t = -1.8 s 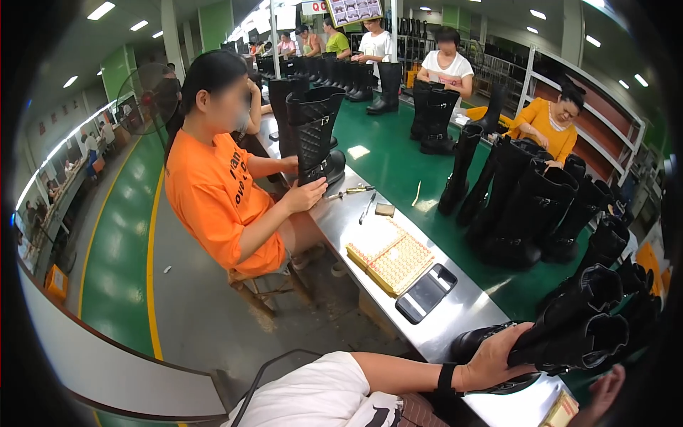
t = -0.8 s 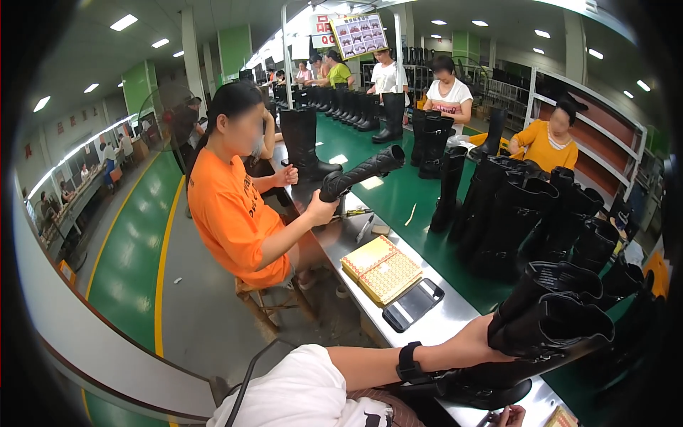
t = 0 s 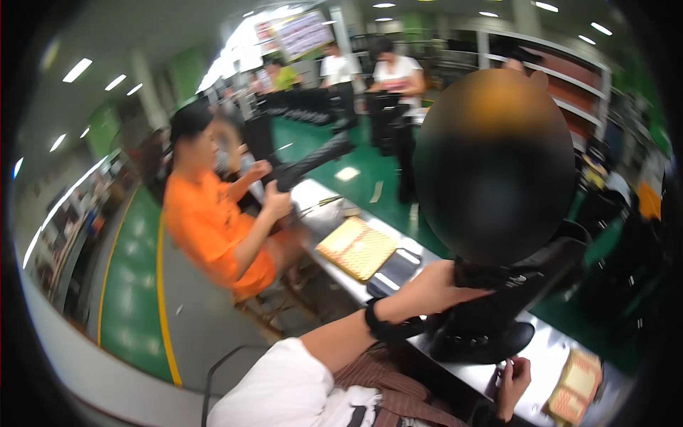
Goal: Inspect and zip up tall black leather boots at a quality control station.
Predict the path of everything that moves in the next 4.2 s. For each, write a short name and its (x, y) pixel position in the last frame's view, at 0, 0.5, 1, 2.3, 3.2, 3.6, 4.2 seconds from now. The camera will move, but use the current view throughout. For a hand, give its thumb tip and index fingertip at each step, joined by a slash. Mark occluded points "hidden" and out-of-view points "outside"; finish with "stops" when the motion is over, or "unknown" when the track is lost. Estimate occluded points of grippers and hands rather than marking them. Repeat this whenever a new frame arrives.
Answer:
pair of tall black quilted boots: (502, 299) (494, 275) (489, 270) (483, 256) (432, 89) (427, 34) (436, 129)
left hand: (486, 293)/(479, 280) (487, 294)/(476, 286) (483, 257)/(475, 277) (468, 249)/(466, 262) (369, 48)/(397, 65) (426, 28)/(429, 38) (434, 115)/(426, 118)
right hand: (510, 362)/(512, 363) (505, 363)/(507, 362) (511, 362)/(512, 362) (509, 369)/(510, 370) (491, 368)/(493, 369) (470, 368)/(476, 369) (457, 401)/(459, 397)

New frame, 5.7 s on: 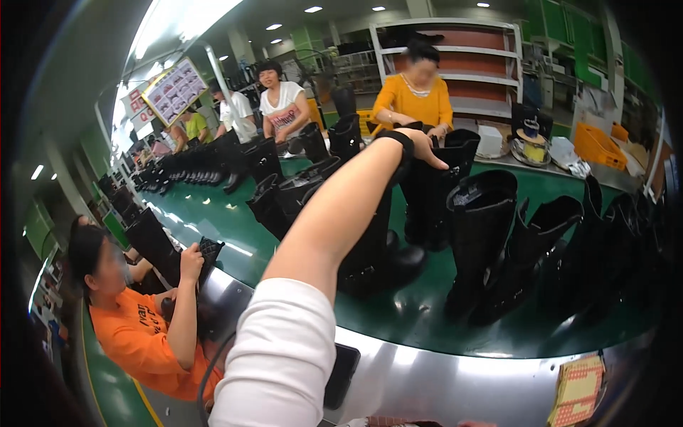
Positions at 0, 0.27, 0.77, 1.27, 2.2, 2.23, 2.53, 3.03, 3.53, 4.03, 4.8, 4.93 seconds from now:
tall black quilted boot, left foot: (416, 197) (417, 193) (397, 143) (403, 83) outside outside (442, 424) outside outside (424, 372) (413, 358) (398, 366)
tall black quilted boot, right foot: (448, 187) (449, 163) (431, 130) (451, 47) (568, 358) (575, 358) (582, 364) (584, 382) stops
left hand: (446, 171)/(427, 149) (445, 177)/(425, 156) (418, 79)/(405, 81) unknown
right hand: outside/(461, 425) outside/(454, 426) outside outside (524, 401)/(543, 384) (532, 398)/(549, 382) (546, 402)/(555, 391) outside (466, 404)/(457, 399) (474, 411)/(485, 392) (446, 421)/outside outside

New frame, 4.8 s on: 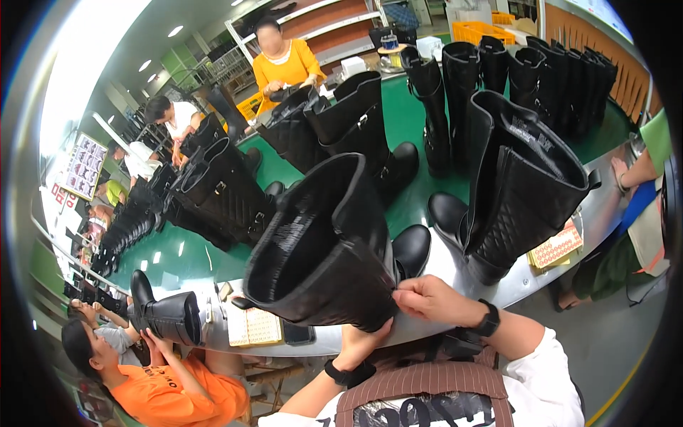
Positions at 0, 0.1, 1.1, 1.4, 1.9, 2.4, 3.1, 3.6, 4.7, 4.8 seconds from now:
tall black quilted boot, left foot: (336, 256) (316, 263) (328, 229) (334, 222) (337, 242) (338, 255) (327, 246) stops
tall black quilted boot, right foot: (512, 197) (512, 197) (512, 197) (512, 197) (512, 197) (512, 197) (517, 196) (523, 193) (465, 175) (467, 172)
left hand: (390, 319)/(379, 303) (389, 313)/(379, 297) (356, 287)/(289, 245) (333, 246)/(329, 208) (361, 292)/(260, 310) (397, 306)/(380, 294) (384, 337)/(361, 343) (478, 222)/(431, 171) (431, 156)/(418, 135) (442, 220)/(417, 183)
right hand: (395, 297)/(405, 313) (380, 292)/(397, 312) (380, 261)/(386, 281) (384, 269)/(392, 291) (395, 264)/(396, 290) (400, 272)/(408, 310) (581, 225)/(574, 222) (576, 233)/(584, 216) (537, 210)/(586, 156) (524, 231)/(573, 179)

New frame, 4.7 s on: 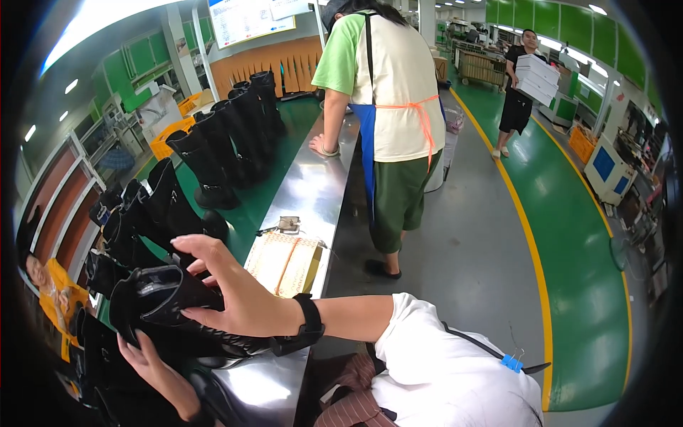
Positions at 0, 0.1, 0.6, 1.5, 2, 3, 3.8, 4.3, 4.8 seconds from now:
tall black quilted boot, right foot: (176, 315) (179, 308) (226, 282) (203, 308) (219, 287) (233, 335) (234, 333) (215, 325) (211, 344)
left hand: (139, 334)/(128, 322) (189, 361)/(155, 353) (265, 364)/(249, 362) (181, 375)/(199, 364) outside outside/(230, 417) outside/(232, 420) outside/(241, 423) outside/(238, 419)
right hand: (196, 315)/(178, 250) (218, 325)/(207, 257) (272, 354)/(262, 326) (269, 360)/(253, 335) (271, 361)/(251, 340) (263, 367)/(251, 375) (272, 363)/(260, 370) (248, 359)/(243, 365) (297, 259)/(298, 256)

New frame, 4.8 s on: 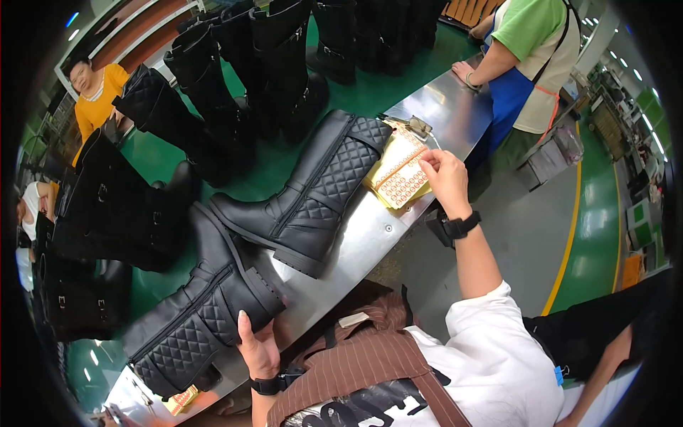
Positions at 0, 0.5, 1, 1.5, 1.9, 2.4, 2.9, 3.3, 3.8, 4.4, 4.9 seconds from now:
tall black quilted boot, left foot: (203, 315) (206, 309) (207, 312) (212, 309) (207, 311) (208, 319) (204, 321) (201, 322) (196, 322) (198, 248) (222, 256)
tall black quilted boot, right foot: (309, 197) (309, 197) (309, 197) (309, 197) (309, 197) (309, 197) (309, 197) (309, 197) (302, 205) (244, 236) (132, 326)
small round red sticker: hidden (415, 161) (352, 168) (254, 269) (242, 264) (241, 263) (244, 263) (246, 264) (245, 264) hidden hidden
small round red sticker: hidden hidden hidden hidden hidden (405, 172) (286, 218) (269, 232) (288, 223) hidden hidden
left hand: (237, 314)/(248, 294) (245, 316)/(249, 295) (270, 324)/(255, 303) (281, 335)/(268, 306) (257, 330)/(245, 305) (260, 327)/(242, 308) (261, 317)/(246, 301) (263, 317)/(250, 301) (263, 315)/(251, 300) (287, 311)/(231, 299) (290, 300)/(226, 292)
right hand: (421, 164)/(422, 162) (419, 163)/(417, 157) (357, 177)/(361, 173) (262, 259)/(264, 240) (406, 172)/(408, 169) (407, 172)/(408, 167) (296, 215)/(295, 207) (276, 226)/(273, 216) (342, 197)/(338, 202) (299, 319)/(302, 273) (254, 407)/(151, 357)

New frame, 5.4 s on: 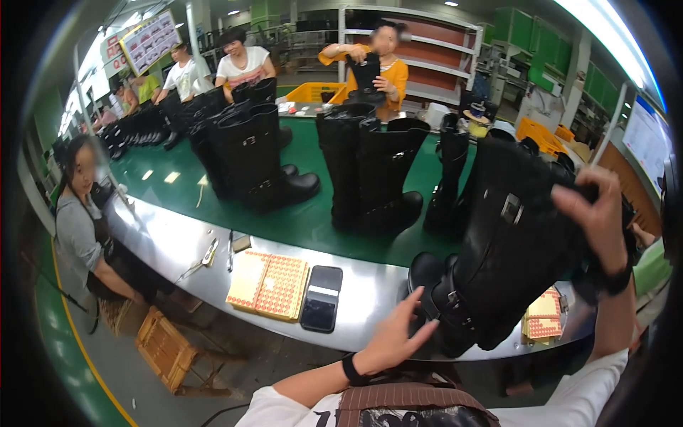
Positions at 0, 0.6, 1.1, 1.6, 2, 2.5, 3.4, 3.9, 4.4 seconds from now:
tall black quilted boot, left foot: (496, 251) (465, 31) (425, 110) stops
tall black quilted boot, right foot: (550, 246) (489, 63) (456, 120) (431, 127) stops
tall black buckled boot: (448, 176) (448, 176) (448, 176) (448, 176) (432, 189) (439, 160) (432, 172) (456, 183) (454, 186)
left hand: (432, 324)/(418, 287) (400, 297)/(401, 294) (387, 300)/(392, 299) (384, 296)/(389, 297) (386, 293)/(390, 295) (386, 289)/(390, 290) (422, 236)/(408, 207) (459, 234)/(436, 212) (342, 196)/(300, 186)
right hand: (563, 191)/(582, 190) outside (440, 116)/(447, 112) (428, 106)/(433, 99) (394, 196)/(400, 171) (444, 158)/(444, 159) (476, 328)/(477, 326) (475, 337)/(474, 336) (471, 336)/(473, 337)

